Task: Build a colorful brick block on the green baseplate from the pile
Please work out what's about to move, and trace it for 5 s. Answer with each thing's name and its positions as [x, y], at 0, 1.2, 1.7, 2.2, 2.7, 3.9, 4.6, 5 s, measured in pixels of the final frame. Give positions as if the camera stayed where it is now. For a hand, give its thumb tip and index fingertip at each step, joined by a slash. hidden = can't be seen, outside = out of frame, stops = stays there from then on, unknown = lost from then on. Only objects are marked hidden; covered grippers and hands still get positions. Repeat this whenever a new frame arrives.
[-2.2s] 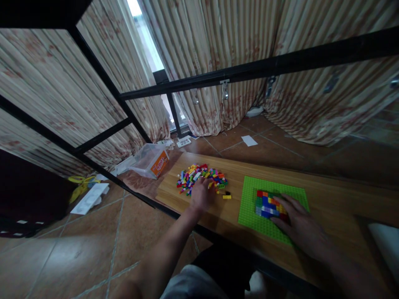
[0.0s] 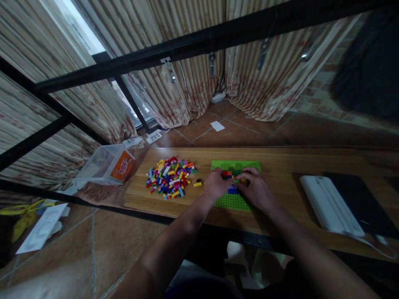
left hand: [232, 180]/[224, 174] [232, 179]/[224, 172] [194, 193]/[197, 192] [194, 196]/[198, 195] [195, 195]/[199, 194] [195, 196]/[200, 194] [195, 198]/[201, 195] [198, 200]/[202, 199]
right hand: [236, 183]/[235, 181] [238, 178]/[238, 174] [244, 177]/[242, 176] [246, 178]/[243, 177] [248, 177]/[243, 176] [239, 193]/[224, 186] [224, 195]/[229, 174] [224, 198]/[226, 176]

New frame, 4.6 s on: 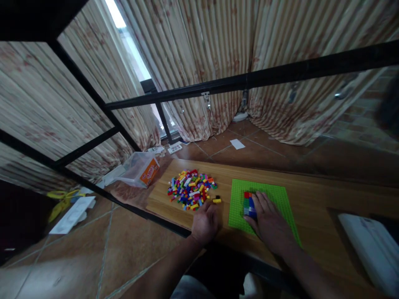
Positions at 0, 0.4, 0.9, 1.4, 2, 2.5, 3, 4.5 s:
left hand: [214, 213]/[220, 211] [217, 216]/[221, 215] [171, 208]/[173, 203] [171, 203]/[175, 200] [181, 210]/[184, 202] [185, 211]/[186, 206] [188, 210]/[189, 206] [241, 234]/[245, 240]
right hand: [245, 216]/[252, 195] [245, 219]/[249, 196] [247, 220]/[249, 199] [249, 216]/[251, 200] [252, 216]/[253, 202] [254, 213]/[253, 201] [261, 211]/[259, 201] [242, 236]/[236, 230]

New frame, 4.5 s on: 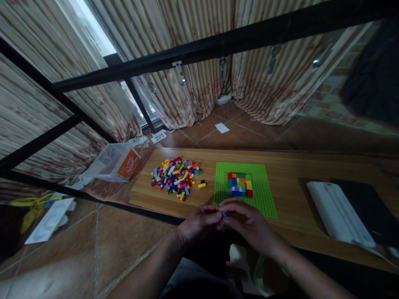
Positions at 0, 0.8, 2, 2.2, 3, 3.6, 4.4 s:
small light blue brick: [224, 214] [245, 184] stops
right hand: [224, 217]/[219, 212] [244, 186]/[244, 183] [248, 183]/[247, 182] stops

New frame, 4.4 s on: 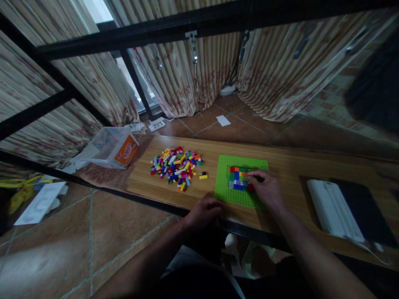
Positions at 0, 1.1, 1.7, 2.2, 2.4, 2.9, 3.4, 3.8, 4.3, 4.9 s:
long white brick: hidden hidden hidden hidden hidden hidden [232, 192] [237, 189] [239, 181] [241, 181]
long yellow brick: [203, 177] [203, 177] [206, 183] [197, 185] stops
left hand: [224, 211]/[224, 209] [199, 181]/[204, 175] [202, 185]/[207, 181] [188, 186]/[192, 180] [178, 177]/[180, 170] [176, 171]/[177, 170] [227, 192]/[231, 197] [233, 187]/[235, 191] [230, 191]/[233, 183] [231, 194]/[234, 182]
right hand: [249, 176]/[247, 176] [257, 171]/[255, 173] [261, 169]/[258, 171] [257, 172]/[257, 174] [257, 172]/[257, 174] [257, 173]/[256, 174] [238, 194]/[232, 190] [242, 190]/[237, 192] [247, 181]/[243, 182] [252, 178]/[250, 178]

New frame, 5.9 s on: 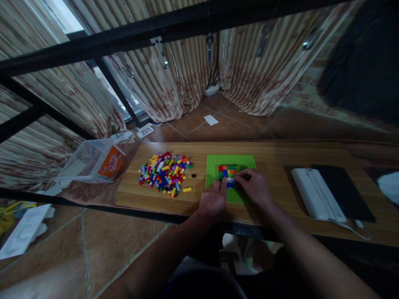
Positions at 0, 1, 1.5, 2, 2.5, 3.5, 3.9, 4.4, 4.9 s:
left hand: [225, 192]/[225, 178] [181, 194]/[184, 187] [186, 191]/[188, 189] [184, 169]/[185, 163] [185, 163]/[187, 162] [217, 183]/[219, 180] [223, 184]/[225, 177] [219, 182]/[223, 179] [220, 183]/[221, 176]
right hand: [236, 175]/[238, 178] [245, 171]/[243, 175] [245, 171]/[243, 175] [244, 171]/[243, 175] [247, 167]/[245, 171] [248, 167]/[245, 171] [248, 167]/[244, 172] [246, 168]/[243, 173] [245, 169]/[242, 174]

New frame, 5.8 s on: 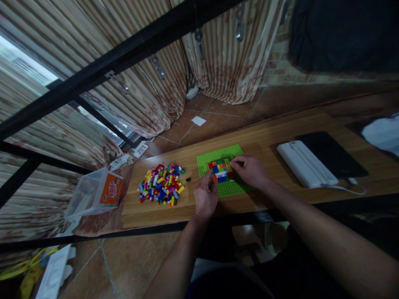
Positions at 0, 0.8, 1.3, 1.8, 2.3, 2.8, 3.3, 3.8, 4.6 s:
left hand: [214, 183]/[213, 171] [212, 176]/[208, 169] [215, 177]/[209, 169] [214, 176]/[210, 172] [179, 208]/[179, 201] [177, 205]/[172, 195] [179, 194]/[180, 184] [157, 171]/[158, 168] [190, 179]/[192, 177]
right hand: [230, 163]/[230, 168] [230, 162]/[230, 167] [230, 165]/[230, 170] [231, 166]/[231, 170] [232, 169]/[233, 171] [231, 172]/[233, 175] [233, 174]/[234, 175] [231, 174]/[232, 174] [230, 169]/[231, 174]

